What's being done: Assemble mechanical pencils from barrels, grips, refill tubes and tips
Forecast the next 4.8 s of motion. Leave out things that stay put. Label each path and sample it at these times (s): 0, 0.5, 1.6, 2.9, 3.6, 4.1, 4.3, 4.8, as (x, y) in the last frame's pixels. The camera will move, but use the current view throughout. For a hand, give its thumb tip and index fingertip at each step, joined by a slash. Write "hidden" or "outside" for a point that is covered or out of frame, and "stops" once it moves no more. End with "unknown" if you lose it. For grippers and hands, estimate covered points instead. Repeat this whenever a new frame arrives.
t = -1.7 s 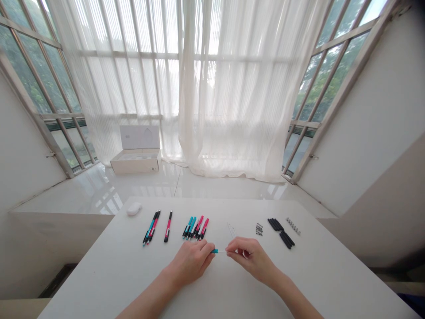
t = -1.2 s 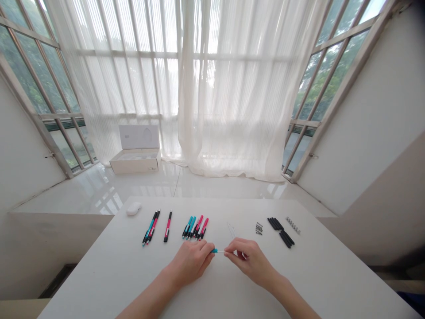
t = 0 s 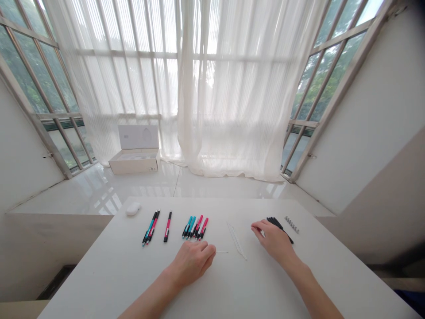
small metal spring: hidden (258, 230) (228, 246) (221, 253) stops
black pencil grip: hidden hidden hidden hidden hidden (281, 233) (280, 233) (272, 238)
right hand: (254, 227)/(252, 231) (261, 233)/(258, 238) (233, 246)/(232, 247) (227, 255)/(224, 256) (240, 235)/(240, 242) (283, 236)/(280, 240) (281, 236)/(279, 239) (276, 240)/(278, 243)

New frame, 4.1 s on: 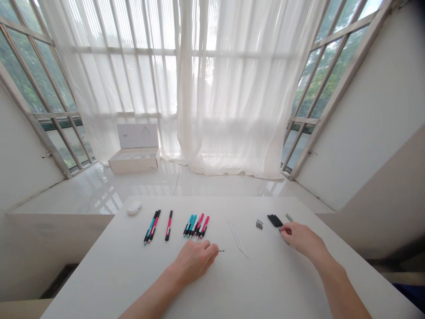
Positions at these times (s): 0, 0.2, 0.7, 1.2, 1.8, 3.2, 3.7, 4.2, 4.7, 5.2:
black pencil grip: (282, 230) (281, 230) (274, 235) (231, 250) (232, 249) (221, 254) stops
right hand: (284, 233)/(281, 237) (282, 233)/(280, 236) (277, 237)/(279, 241) (236, 254)/(235, 256) (236, 253)/(235, 255) (225, 251)/(220, 254) (226, 253)/(226, 255) (226, 255)/(225, 255) (225, 255)/(225, 254) (226, 251)/(229, 260)

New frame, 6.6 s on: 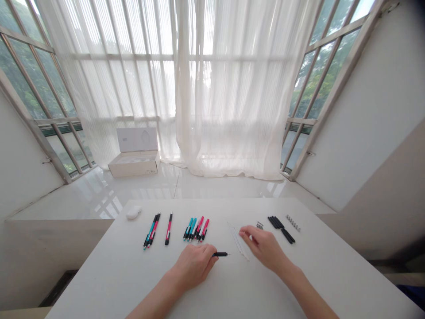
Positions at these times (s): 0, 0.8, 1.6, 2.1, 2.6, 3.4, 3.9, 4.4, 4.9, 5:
teal pencil barrel: (214, 254) (212, 255) (213, 247) (232, 251) (246, 256) (242, 254) (243, 257) (234, 253) (223, 250) (220, 248)
black pencil grip: (222, 254) (222, 254) (219, 245) (225, 248) (230, 251) (227, 250) (228, 252) (226, 250) (224, 249) (222, 246)
silver cone tip: (299, 230) (297, 227) (229, 244) (230, 248) (232, 251) (230, 251) (231, 252) (231, 250) (230, 248) (228, 245)
left hand: (214, 257)/(214, 259) (213, 258)/(215, 259) (211, 250)/(215, 250) (213, 253)/(217, 248) (216, 254)/(216, 252) (216, 254)/(214, 250) stops
right hand: (241, 235)/(241, 237) (296, 229)/(298, 233) (229, 246)/(229, 247) (226, 247)/(226, 252) (224, 251)/(232, 261) (223, 251)/(230, 258) (223, 250)/(231, 259) (226, 250)/(231, 259) (230, 240)/(235, 262) (232, 239)/(231, 257)

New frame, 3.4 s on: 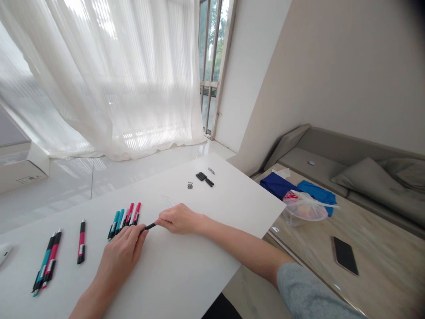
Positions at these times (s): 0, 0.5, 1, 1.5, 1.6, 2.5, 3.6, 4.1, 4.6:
teal pencil barrel: (143, 229) (147, 231) (129, 235) (100, 246) (97, 246) (16, 255) outside stops
black pencil grip: (150, 226) (153, 226) (151, 226) (148, 226) (146, 225) (48, 234) (53, 239) stops
silver cone tip: (157, 223) (158, 223) (157, 222) (156, 221) (154, 220) hidden hidden (51, 233) (51, 233)
teal pencil barrel: (114, 225) (114, 225) (114, 225) (114, 225) (114, 225) (114, 225) (111, 225) (115, 216) (151, 227)
left hand: (146, 234)/(146, 230) (147, 234)/(145, 231) (145, 233)/(147, 233) (146, 232)/(146, 233) (144, 232)/(145, 232) (57, 244)/(61, 239) (106, 232)/(106, 236) (116, 231)/(126, 223) (144, 235)/(151, 229)
right hand: (156, 225)/(165, 227) (156, 224)/(166, 226) (159, 222)/(166, 226) (159, 212)/(169, 227) (160, 211)/(164, 226) (171, 198)/(175, 204) (180, 199)/(180, 203) (186, 198)/(182, 201) (177, 196)/(179, 198)

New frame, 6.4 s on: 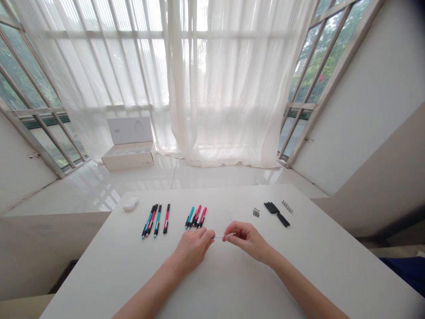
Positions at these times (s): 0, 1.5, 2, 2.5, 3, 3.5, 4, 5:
small metal spring: hidden hidden (255, 215) (236, 230) (228, 236) (220, 239) stops
right hand: (226, 238)/(226, 239) (257, 211)/(254, 214) (260, 218)/(258, 220) (241, 231)/(239, 233) (234, 239)/(233, 242) (224, 240)/(223, 245) (234, 226)/(233, 228) (278, 221)/(281, 224)

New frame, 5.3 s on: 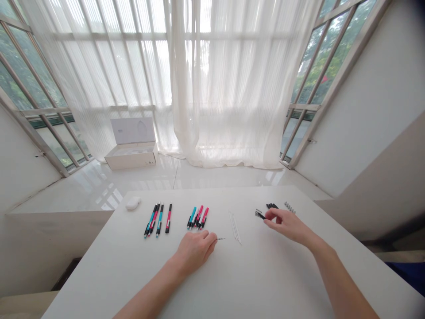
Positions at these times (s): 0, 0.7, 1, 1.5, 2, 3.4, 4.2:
black pencil grip: (262, 216) (230, 240) (227, 239) (224, 240) stops
right hand: (266, 221)/(267, 225) (236, 243)/(234, 243) (231, 243)/(230, 243) (226, 243)/(224, 243) (224, 243)/(220, 240) (227, 242)/(225, 243) (226, 244)/(224, 245)

